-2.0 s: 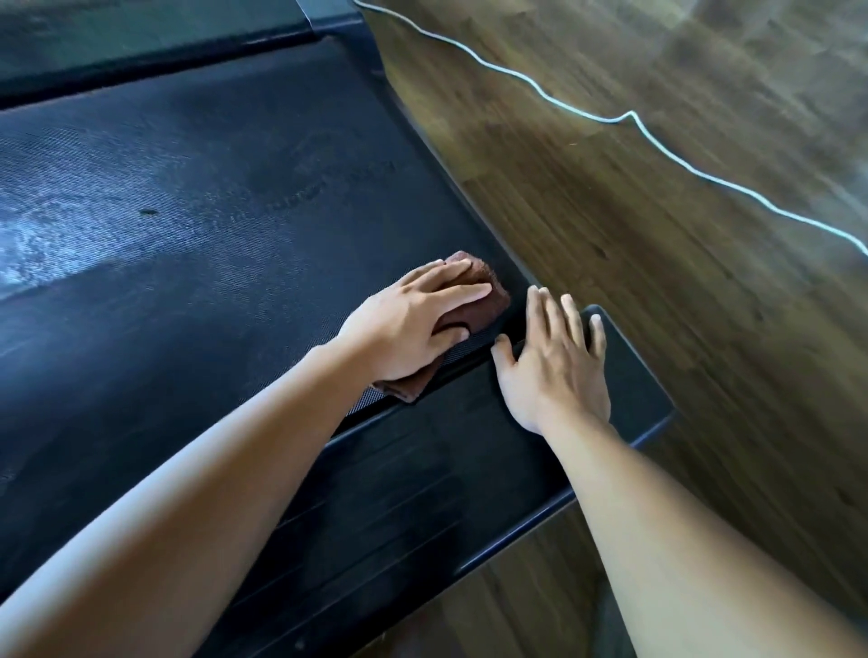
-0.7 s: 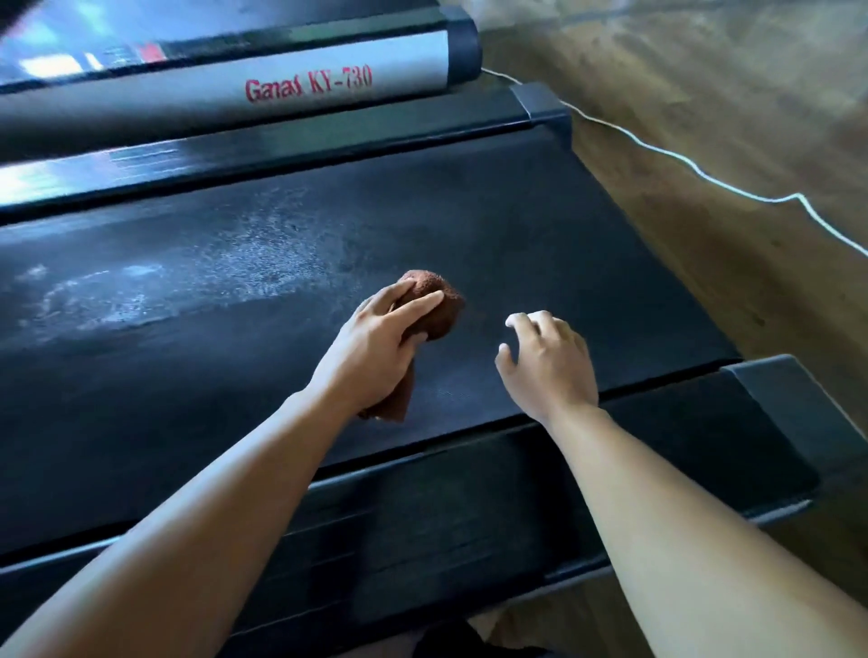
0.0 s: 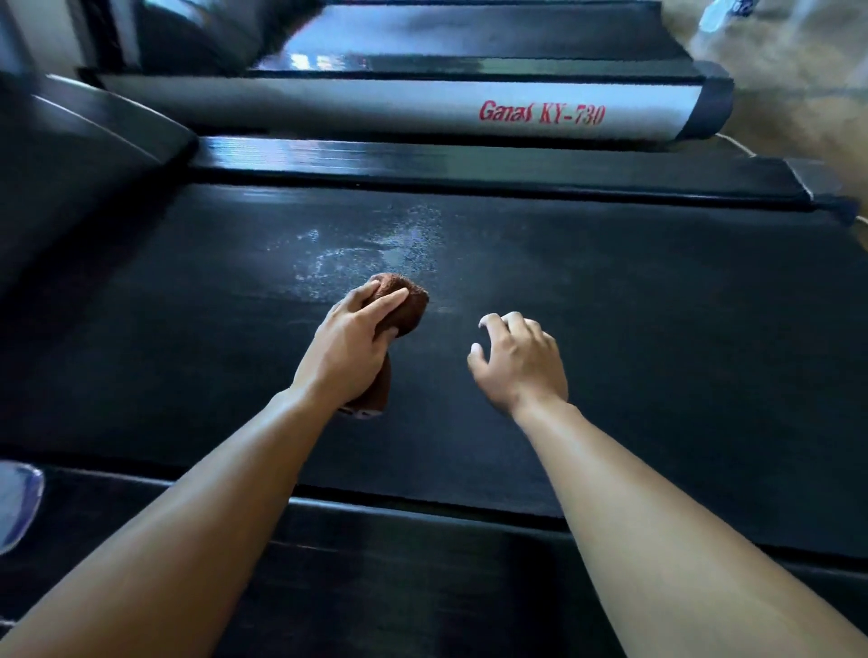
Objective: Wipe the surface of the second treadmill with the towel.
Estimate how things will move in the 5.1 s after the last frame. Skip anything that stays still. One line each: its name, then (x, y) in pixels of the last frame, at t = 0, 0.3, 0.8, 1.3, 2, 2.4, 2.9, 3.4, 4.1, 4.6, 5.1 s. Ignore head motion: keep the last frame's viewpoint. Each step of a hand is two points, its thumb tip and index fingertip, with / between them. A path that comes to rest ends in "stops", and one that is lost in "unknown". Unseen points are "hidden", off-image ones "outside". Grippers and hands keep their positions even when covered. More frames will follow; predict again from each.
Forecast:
brown towel: (384, 328) (289, 314) (216, 317) (309, 249) (249, 267) (372, 248) (270, 249) (375, 223) (314, 223) (394, 269) (285, 267)
left hand: (390, 332)/(400, 291) (297, 312)/(303, 276) (220, 305)/(213, 280) (315, 244)/(309, 224) (252, 259)/(241, 238) (376, 248)/(379, 223) (275, 244)/(264, 220) (380, 222)/(384, 201) (320, 219)/(315, 200) (400, 270)/(406, 241) (292, 266)/(284, 239)
right hand: (478, 344)/(485, 328) (389, 320)/(399, 305) (393, 294)/(405, 277) (415, 295)/(431, 272) stops

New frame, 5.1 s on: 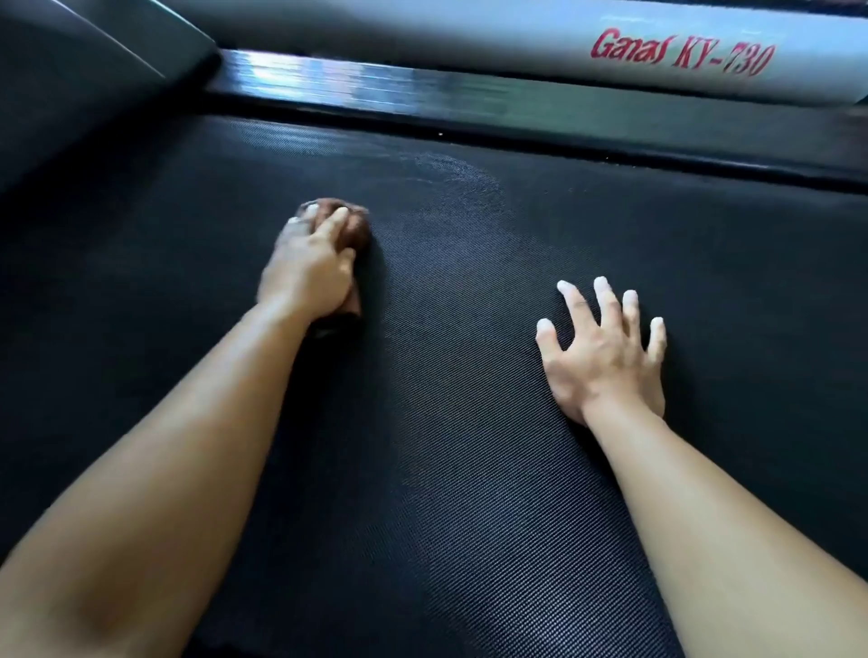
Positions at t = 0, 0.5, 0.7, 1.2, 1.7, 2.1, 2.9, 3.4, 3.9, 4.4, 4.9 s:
brown towel: (338, 252) (389, 335) (297, 295) (488, 307) (451, 286) (673, 335) (622, 266) (510, 282) (614, 226) (477, 242) (572, 197)
left hand: (349, 252)/(339, 210) (399, 338)/(400, 287) (303, 296)/(293, 251) (500, 306)/(502, 255) (461, 277)/(449, 231) (689, 339)/(691, 287) (637, 265)/(634, 224) (521, 284)/(517, 237) (629, 225)/(628, 191) (483, 238)/(484, 195) (586, 192)/(583, 156)
right hand: (547, 321)/(567, 283) (548, 321)/(567, 283) (547, 322)/(567, 283) (551, 322)/(568, 282) (663, 370)/(676, 328) (756, 383)/(768, 341) (750, 378)/(766, 335) stops

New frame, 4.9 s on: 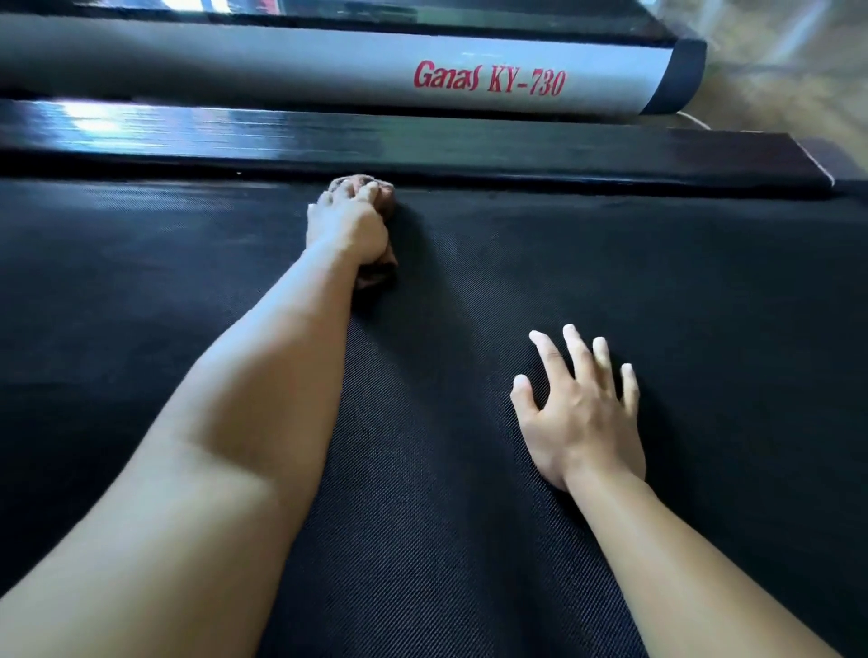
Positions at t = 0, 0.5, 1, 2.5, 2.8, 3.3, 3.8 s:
brown towel: (369, 224) (419, 277) (378, 266) (359, 376) (383, 337) (650, 374) (452, 319)
left hand: (378, 219)/(372, 183) (433, 272)/(438, 232) (383, 260)/(378, 223) (371, 371)/(365, 313) (396, 323)/(377, 275) (670, 383)/(664, 329) (465, 310)/(447, 262)
right hand: (522, 377)/(538, 329) (524, 376)/(539, 329) (522, 376)/(538, 330) (529, 379)/(547, 333) (632, 386)/(640, 337) (720, 395)/(721, 354) (718, 391)/(722, 352)

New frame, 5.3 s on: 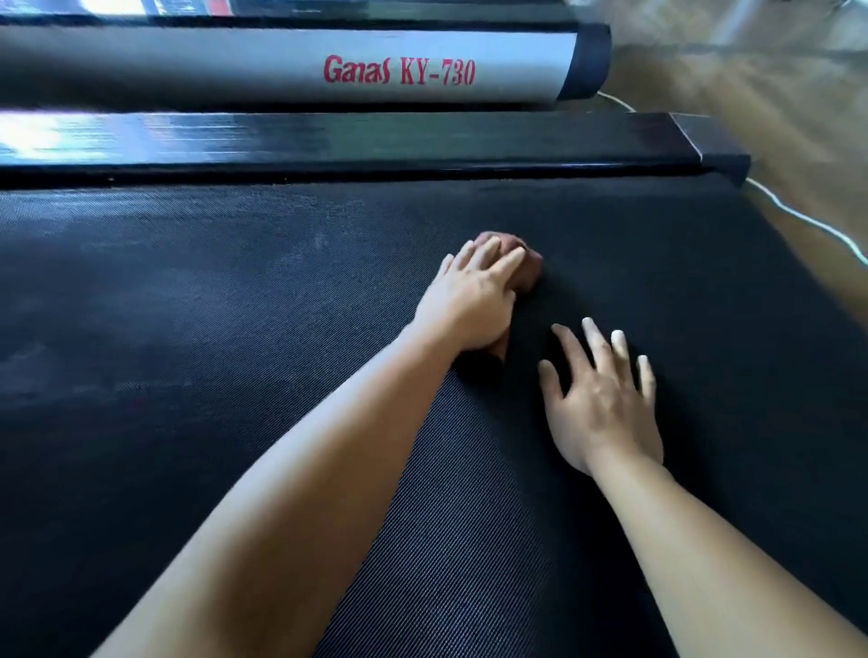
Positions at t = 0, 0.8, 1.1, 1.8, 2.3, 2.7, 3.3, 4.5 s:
brown towel: (498, 286) (449, 242) (434, 228) (311, 266) (471, 335) (299, 329) (440, 367) (509, 306)
right hand: (548, 363)/(560, 326) (547, 363)/(560, 324) (547, 364)/(560, 324) (545, 363)/(560, 324) (549, 363)/(560, 325) (547, 363)/(558, 327) (549, 362)/(560, 326) (674, 347)/(678, 316)

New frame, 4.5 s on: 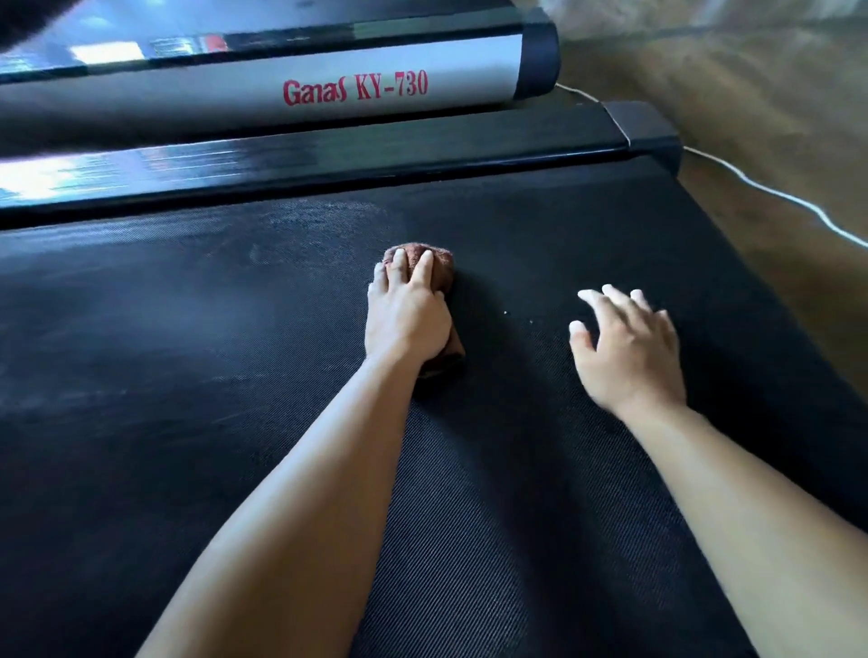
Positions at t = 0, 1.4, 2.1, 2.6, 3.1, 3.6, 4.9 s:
brown towel: (427, 300) (510, 260) (353, 234) (527, 242) (372, 244) (565, 278) (486, 329)
left hand: (436, 287)/(420, 246) (521, 260)/(522, 219) (370, 228)/(361, 199) (539, 251)/(543, 217) (380, 236)/(368, 202) (575, 283)/(582, 241) (496, 326)/(494, 279)
right hand: (578, 326)/(586, 297) (617, 329)/(618, 296) unknown

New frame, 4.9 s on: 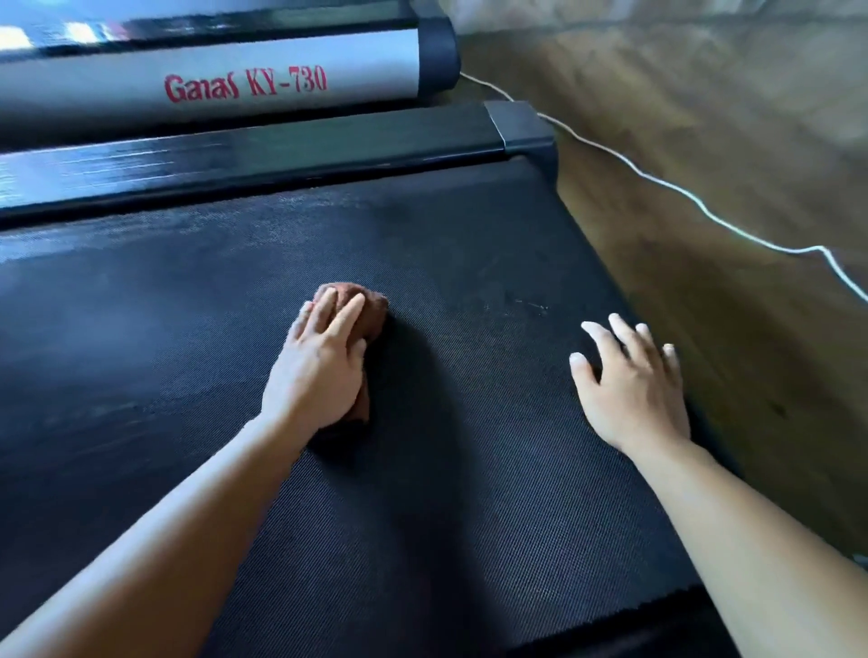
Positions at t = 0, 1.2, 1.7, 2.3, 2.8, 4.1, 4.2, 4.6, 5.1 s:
brown towel: (347, 341) (399, 265) (474, 313) (399, 213) (557, 290) (578, 256) (590, 281) (655, 379) (698, 494)
left hand: (356, 338)/(354, 290) (408, 254)/(397, 220) (485, 312)/(491, 270) (405, 204)/(398, 178) (568, 299)/(589, 265) (588, 259)/(612, 236) (601, 280)/(627, 256) (673, 386)/(707, 356) (716, 511)/(760, 469)
right hand: (578, 357)/(589, 327) (607, 353)/(624, 313) (605, 354)/(622, 314) (601, 355)/(618, 312) (604, 351)/(622, 309) (607, 348)/(624, 309) (607, 350)/(626, 312) (701, 453)/(729, 412) (759, 571)/(775, 540)

